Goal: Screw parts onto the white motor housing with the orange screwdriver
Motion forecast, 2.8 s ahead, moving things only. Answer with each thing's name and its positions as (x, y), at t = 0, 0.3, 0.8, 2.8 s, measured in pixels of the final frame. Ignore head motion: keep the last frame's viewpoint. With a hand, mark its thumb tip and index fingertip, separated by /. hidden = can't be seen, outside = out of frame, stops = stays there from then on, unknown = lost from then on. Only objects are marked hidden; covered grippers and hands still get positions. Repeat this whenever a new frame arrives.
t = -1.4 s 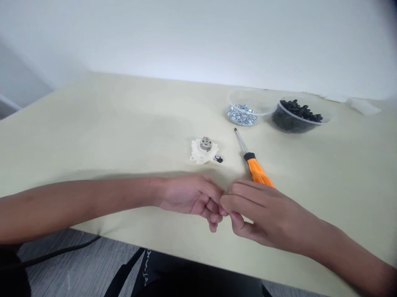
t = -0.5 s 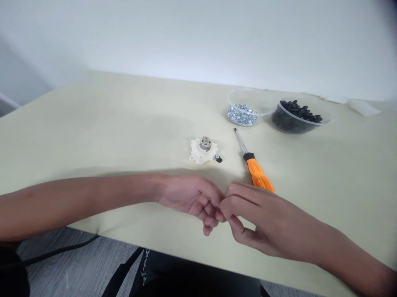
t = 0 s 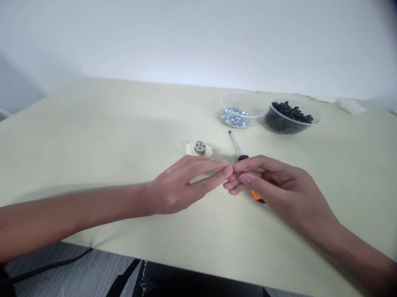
orange-handled screwdriver: (244, 159) (244, 159) (244, 159) (309, 137)
left hand: (208, 182)/(234, 178) (211, 184)/(234, 185) (211, 184)/(235, 185) (197, 135)/(192, 140)
right hand: (241, 175)/(233, 173) (243, 177)/(234, 176) (242, 179)/(236, 178) (351, 135)/(320, 126)

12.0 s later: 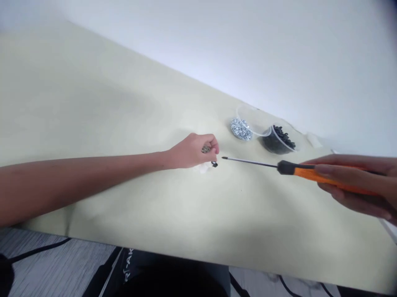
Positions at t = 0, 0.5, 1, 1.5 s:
orange-handled screwdriver: hidden (247, 163) (242, 159) (237, 160)
white motor housing: (207, 158) (203, 145) stops
left hand: (214, 155)/(215, 155) (212, 133)/(211, 135) stops

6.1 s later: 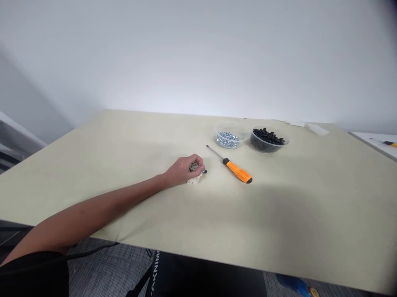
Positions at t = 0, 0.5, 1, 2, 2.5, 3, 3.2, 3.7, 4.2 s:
white motor housing: (195, 173) (196, 174) (197, 171) (204, 176) stops
left hand: (203, 168)/(202, 167) (204, 168)/(202, 167) (205, 165)/(202, 164) (210, 161)/(208, 164) (210, 161)/(209, 162) (211, 163)/(210, 164) stops

